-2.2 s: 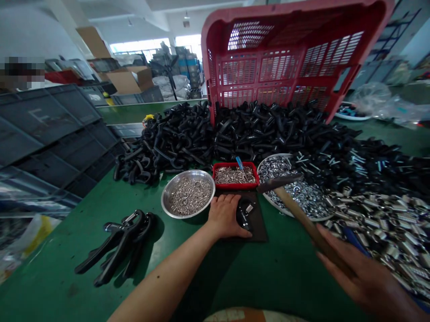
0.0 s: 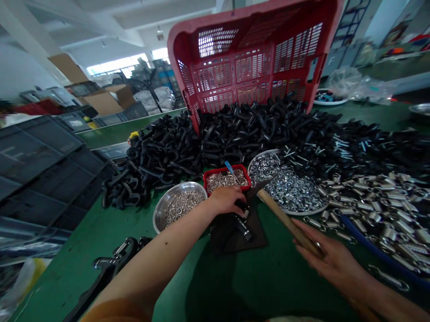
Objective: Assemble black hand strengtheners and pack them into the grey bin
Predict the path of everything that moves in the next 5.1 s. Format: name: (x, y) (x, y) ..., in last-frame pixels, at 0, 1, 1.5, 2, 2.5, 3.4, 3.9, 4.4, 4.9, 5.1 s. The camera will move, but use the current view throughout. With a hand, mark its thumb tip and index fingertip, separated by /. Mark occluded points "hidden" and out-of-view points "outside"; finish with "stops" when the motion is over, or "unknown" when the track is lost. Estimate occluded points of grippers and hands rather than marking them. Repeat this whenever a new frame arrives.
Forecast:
wooden-handled hammer: (288, 223) (318, 198) stops
black hand strengthener with spring: (236, 225) (234, 225) (235, 229) (247, 247) (253, 285) (236, 228) (239, 225) (240, 223) (237, 224) (231, 222)
small metal pin: hidden hidden hidden (247, 207) (264, 235) (312, 315) (312, 315) (291, 262) (237, 219) (236, 218)
left hand: (244, 217)/(246, 203) (237, 202)/(239, 199) (239, 207)/(243, 203) (254, 234)/(245, 212) (251, 299)/(245, 252) (236, 240)/(230, 211) (254, 244)/(236, 203) (254, 242)/(240, 205) (250, 240)/(235, 202) (245, 232)/(233, 200)
right hand: (303, 246)/(293, 219) (235, 209)/(239, 215) (237, 214)/(237, 212) (249, 203)/(251, 208) (283, 261)/(269, 248) (297, 297)/(283, 278) (316, 313)/(300, 296) (291, 260)/(289, 264) (240, 216)/(242, 219) (233, 213)/(232, 214)

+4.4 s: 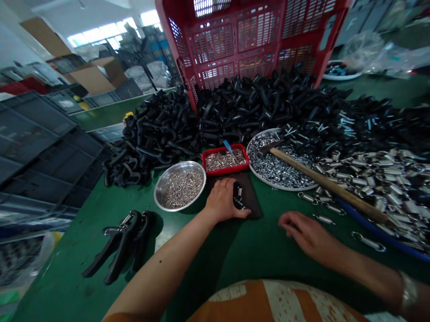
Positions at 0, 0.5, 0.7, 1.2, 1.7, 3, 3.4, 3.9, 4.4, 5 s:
wooden-handled hammer: (317, 178) (317, 178) (317, 178) (317, 178) (317, 178) (317, 178) (317, 178) (314, 177) (286, 193) (318, 166)
black hand strengthener with spring: (236, 198) (233, 198) (228, 196) (227, 195) (235, 198) (231, 199) stops
small metal pin: (280, 224) (232, 187) (230, 186) (226, 183) (223, 181) hidden hidden hidden hidden hidden
left hand: (249, 213)/(237, 182) (245, 212)/(232, 178) (241, 205)/(230, 176) (241, 203)/(233, 178) (244, 210)/(235, 178) (243, 214)/(225, 174) (244, 216)/(226, 176) (245, 213)/(224, 180) (244, 213)/(227, 179) (241, 213)/(225, 191)
right hand: (282, 228)/(280, 231) (236, 191)/(238, 194) (229, 188)/(229, 189) (230, 188)/(230, 190) (236, 185)/(237, 187) (235, 183)/(231, 184) (241, 191)/(235, 183) (312, 179)/(311, 176) (303, 216)/(290, 191) (324, 176)/(315, 161)

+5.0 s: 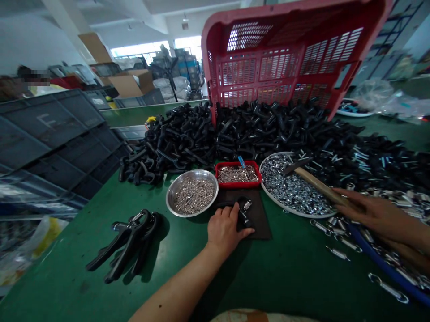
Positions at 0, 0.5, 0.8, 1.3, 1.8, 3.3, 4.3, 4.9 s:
black hand strengthener with spring: (241, 214) (242, 209) (243, 213) (242, 212) (237, 212) (234, 211) (231, 214) (231, 214)
small blue-handled tool: (243, 165) (243, 165) (243, 165) (241, 164) (258, 187) (261, 162) (245, 164) (245, 164)
left hand: (252, 230)/(237, 205) (237, 184)/(243, 207) (233, 193)/(229, 191) (236, 202)/(231, 192) (236, 202)/(231, 191) (221, 192)/(221, 187) (194, 188)/(192, 191) (213, 192)/(215, 193)
right hand: (340, 206)/(330, 190) (258, 196)/(251, 192) (254, 198)/(251, 199) (244, 166)/(243, 165) (252, 190)/(253, 188) (252, 167)/(254, 166) (205, 190)/(205, 191) (240, 191)/(235, 191)

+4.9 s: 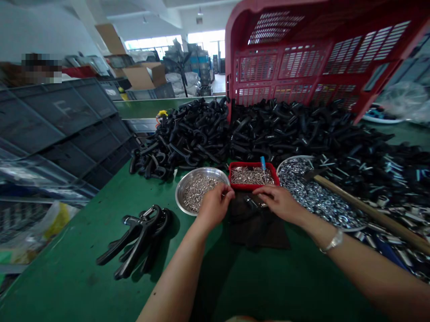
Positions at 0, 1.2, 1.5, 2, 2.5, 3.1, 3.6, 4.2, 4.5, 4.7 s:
black hand strengthener with spring: (255, 218) (259, 219) (258, 219) (258, 219) (260, 223) (260, 223) (257, 221) (258, 221) (263, 219) (265, 218)
small metal rivet: (254, 192) (272, 201) (272, 200) (271, 202) (261, 205) (264, 205) (261, 207) hidden hidden hidden
left hand: (231, 193)/(232, 195) (250, 208)/(250, 207) (251, 207)/(250, 206) (252, 208)/(251, 207) (258, 202)/(258, 210) (260, 201)/(258, 206) (246, 206)/(247, 203) (251, 208)/(253, 205) (258, 211)/(265, 201) (258, 213)/(269, 202)
right hand: (259, 195)/(252, 194) (274, 201)/(273, 201) (275, 201)/(272, 202) (274, 203)/(271, 204) (266, 207)/(261, 204) (268, 206)/(266, 208) (265, 209)/(265, 211) (273, 223)/(270, 222) (277, 227)/(273, 227) (279, 230)/(274, 232)

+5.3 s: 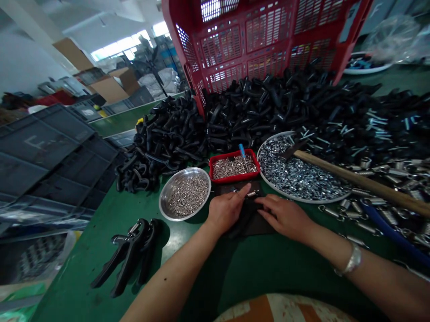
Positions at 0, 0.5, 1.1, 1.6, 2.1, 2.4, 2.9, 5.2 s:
wooden-handled hammer: (343, 173) (343, 173) (343, 173) (343, 173) (343, 173) (343, 173) (348, 177) (293, 207)
black hand strengthener with spring: (246, 210) (248, 211) (244, 212) (243, 211) (246, 208) (248, 208) (246, 206) (236, 208)
left hand: (242, 201)/(247, 185) (245, 207)/(259, 193) (233, 221)/(238, 215) (235, 214)/(239, 211) (244, 201)/(247, 199) (244, 203)/(248, 201) (250, 217)/(249, 202) (235, 221)/(227, 197)
right hand: (262, 211)/(255, 205) (263, 212)/(258, 208) (262, 211)/(256, 205) (261, 211)/(255, 204) (262, 211)/(255, 205) (262, 211)/(255, 205) (354, 185)/(343, 176) (311, 239)/(287, 211)

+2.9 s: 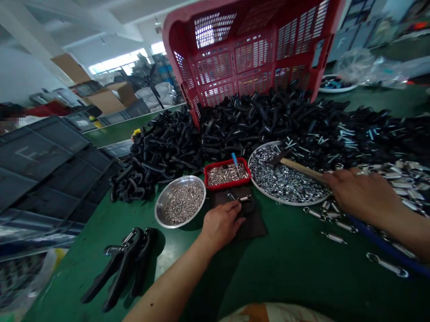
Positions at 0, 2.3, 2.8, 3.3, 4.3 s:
wooden-handled hammer: (325, 180) (279, 209) (302, 182) (321, 160) (327, 180)
black hand strengthener with spring: (239, 210) (230, 213) (125, 252) stops
left hand: (242, 220)/(241, 206) (228, 224)/(221, 202) (126, 260)/(109, 253) (169, 244)/(164, 235) (269, 247)/(268, 242)
right hand: (329, 186)/(320, 179) (293, 234)/(272, 210) unknown

